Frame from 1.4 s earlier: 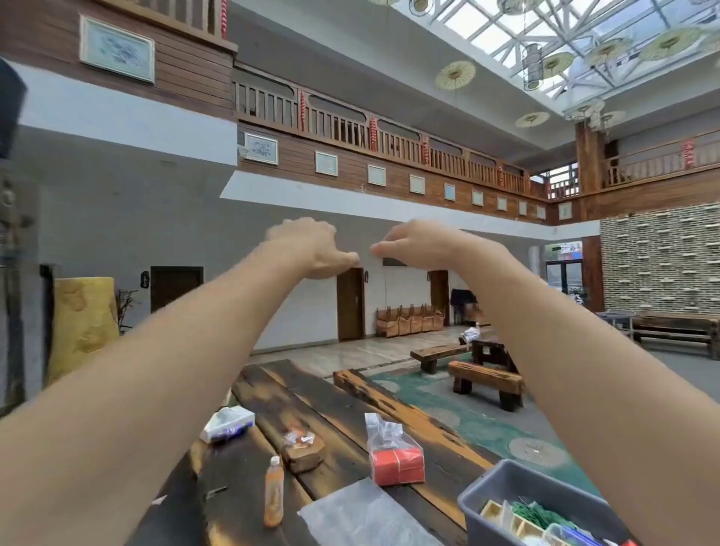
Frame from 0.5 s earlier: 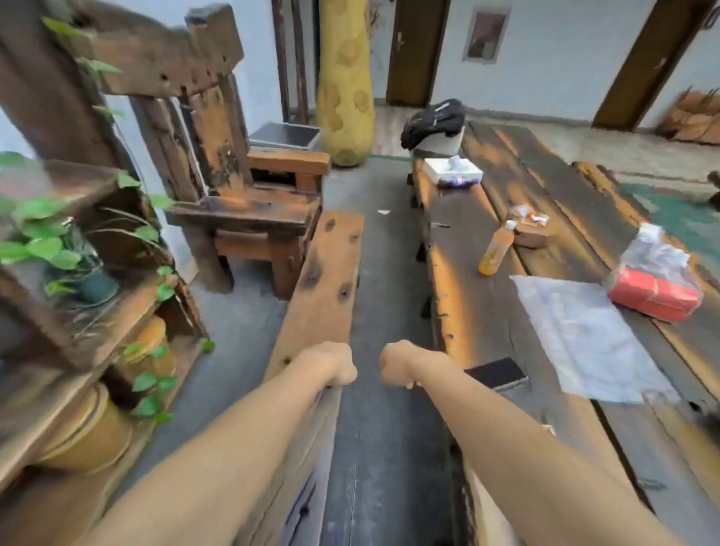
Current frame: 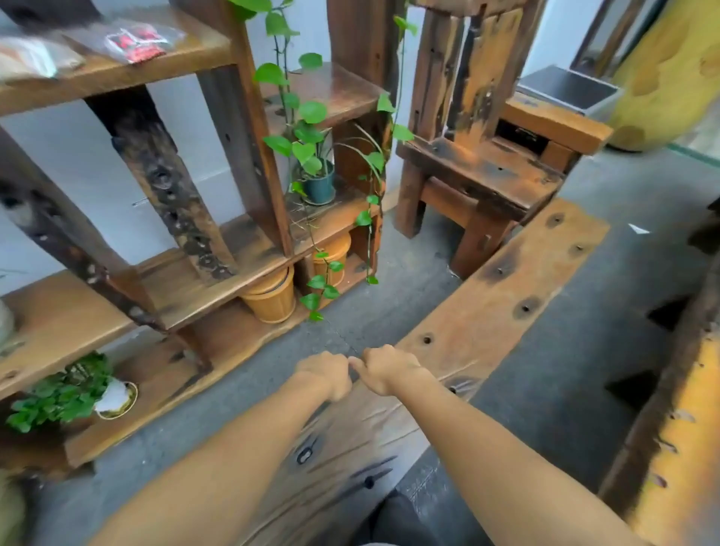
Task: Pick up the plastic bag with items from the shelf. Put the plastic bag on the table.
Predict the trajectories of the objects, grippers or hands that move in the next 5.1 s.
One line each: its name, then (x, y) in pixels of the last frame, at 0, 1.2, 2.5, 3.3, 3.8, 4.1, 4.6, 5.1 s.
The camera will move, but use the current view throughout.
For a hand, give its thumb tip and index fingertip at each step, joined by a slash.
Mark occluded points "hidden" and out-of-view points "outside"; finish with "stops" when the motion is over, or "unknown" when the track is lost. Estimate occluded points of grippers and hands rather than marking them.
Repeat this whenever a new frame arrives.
clear zip bag of brown and white packets: (31, 56) outside (134, 122) (303, 196) (579, 398) outside outside outside
left hand: (343, 376)/(340, 371) (6, 47)/(13, 72) (96, 88)/(94, 124) (287, 186)/(297, 201) (574, 383)/(574, 394) outside outside outside
right hand: (350, 355)/(368, 366) (43, 55)/(79, 82) (121, 119)/(122, 106) (314, 190)/(309, 199) (601, 414)/(586, 411) outside outside outside

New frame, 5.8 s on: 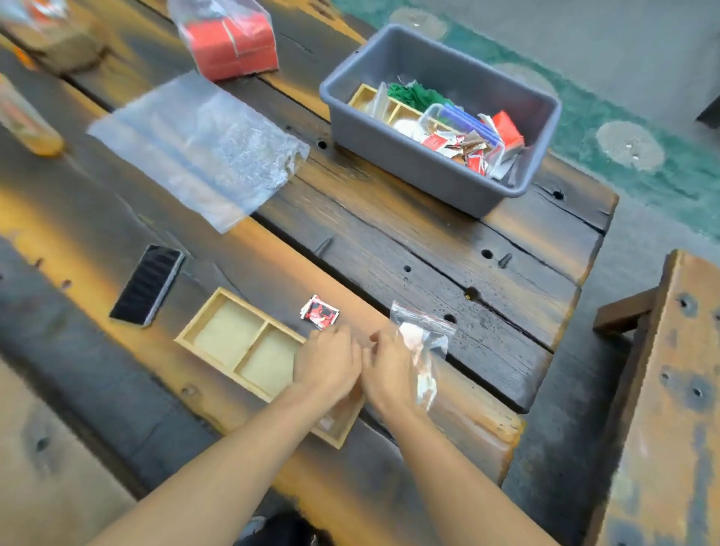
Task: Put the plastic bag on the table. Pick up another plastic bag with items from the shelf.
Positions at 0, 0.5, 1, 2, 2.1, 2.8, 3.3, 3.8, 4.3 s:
left hand: (352, 338)/(347, 340) outside outside unknown
right hand: (372, 345)/(373, 338) outside/(12, 494) outside unknown

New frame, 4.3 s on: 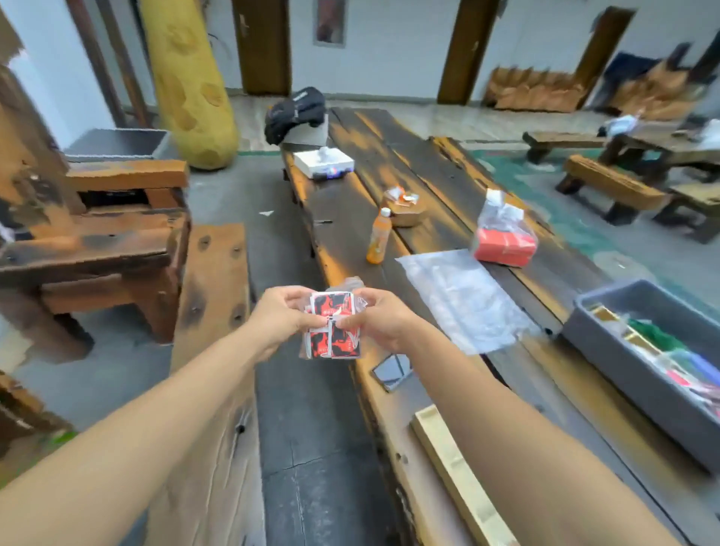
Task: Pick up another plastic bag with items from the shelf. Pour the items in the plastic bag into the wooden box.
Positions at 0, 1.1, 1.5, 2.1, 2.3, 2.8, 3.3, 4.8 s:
clear zip bag of brown and white packets: (613, 530) (613, 530) (613, 530) (622, 543) outside outside outside outside
clear zip bag of red packets: (333, 322) (569, 485) (522, 439) (524, 424) (527, 439) stops
left hand: (321, 329)/(319, 304) (560, 463)/(552, 465) (510, 431)/(514, 429) (574, 477)/(581, 478) (599, 512)/(607, 512) (644, 526)/(608, 509) (654, 536)/(662, 542) outside
right hand: (337, 332)/(337, 312) (589, 475)/(586, 466) (557, 444)/(541, 438) outside outside outside outside outside

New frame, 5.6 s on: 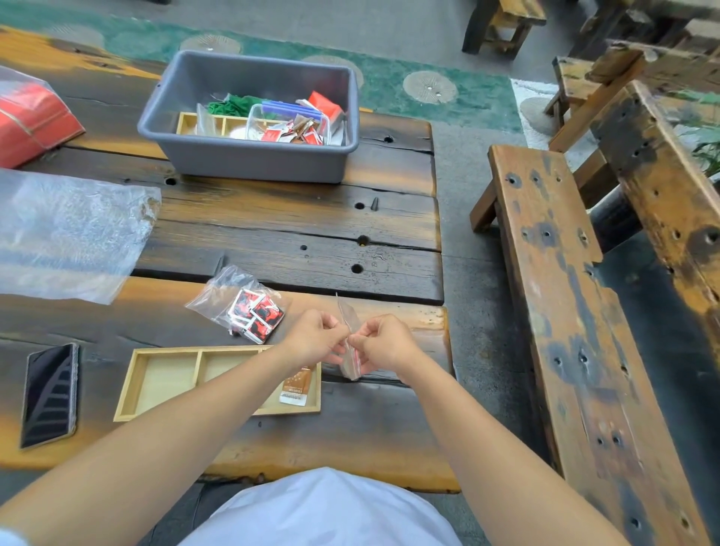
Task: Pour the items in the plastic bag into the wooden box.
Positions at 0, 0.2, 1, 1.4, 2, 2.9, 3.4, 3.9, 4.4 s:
clear zip bag of brown and white packets: (349, 340) (349, 339) (357, 332) (338, 294) (312, 310) (333, 295) (324, 300) (322, 346) (290, 355)
small stack of brown packets: (297, 385) (297, 385) (297, 385) (297, 385) (297, 385) (301, 338) (295, 335) (289, 332) (284, 329)
left hand: (345, 332)/(343, 337) (347, 332)/(345, 335) (326, 313)/(319, 327) (314, 273)/(327, 277) (272, 327)/(277, 335) (297, 345)/(287, 340) (302, 326)/(304, 318) (278, 351)/(288, 346) (260, 350)/(285, 368)
right hand: (352, 340)/(356, 347) (358, 336)/(360, 343) (393, 322)/(393, 332) (384, 301)/(358, 308) (341, 307)/(314, 316) (357, 294)/(333, 301) (349, 296)/(328, 304) (350, 321)/(349, 321) (309, 327)/(318, 343)

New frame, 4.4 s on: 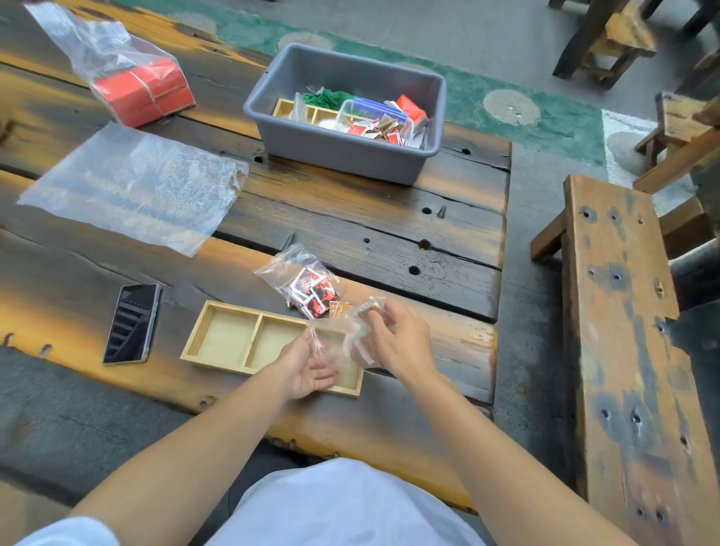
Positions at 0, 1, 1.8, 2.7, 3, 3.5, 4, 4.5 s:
clear zip bag of brown and white packets: (347, 334) (376, 314) (442, 353) (445, 358) stops
clear zip bag of red packets: (300, 280) (300, 280) (300, 280) (294, 242) (299, 245) (308, 259) (314, 262) (317, 264)
left hand: (317, 325)/(335, 348) (311, 335)/(321, 353) (295, 314)/(296, 315) (291, 257)/(296, 253) (294, 271)/(298, 270) (311, 262)/(313, 265) (308, 283)/(313, 277) (296, 265)/(299, 264)
right hand: (371, 311)/(377, 328) (413, 299)/(409, 298) (408, 336)/(421, 321) (306, 224)/(314, 248) (309, 242)/(308, 253) (313, 261)/(314, 264) (316, 272)/(316, 274) (336, 272)/(330, 286)

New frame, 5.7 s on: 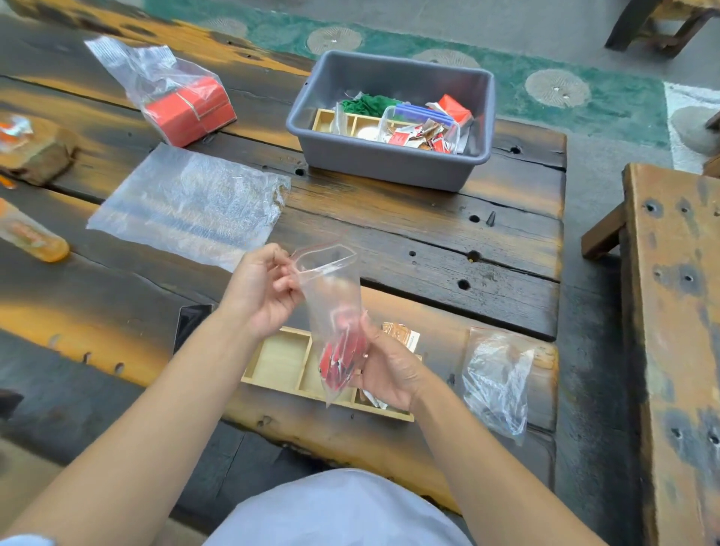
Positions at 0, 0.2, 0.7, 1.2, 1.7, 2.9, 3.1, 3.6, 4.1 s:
clear zip bag of red packets: (334, 323) (324, 384) (315, 393) (313, 376) (315, 358) (495, 368) stops
left hand: (293, 268)/(282, 263) (286, 328)/(298, 342) (323, 382)/(322, 395) (319, 366)/(330, 373) (295, 348)/(304, 325) (462, 393)/(470, 383) (471, 399)/(467, 379) (350, 296)/(342, 283) (311, 267)/(278, 272)
right hand: (351, 322)/(330, 323) (326, 379)/(318, 395) (326, 388)/(297, 413) (344, 364)/(326, 387) (346, 325)/(327, 366) (499, 408)/(503, 402) (506, 396)/(530, 386) (407, 331)/(405, 318) (400, 337)/(401, 324)

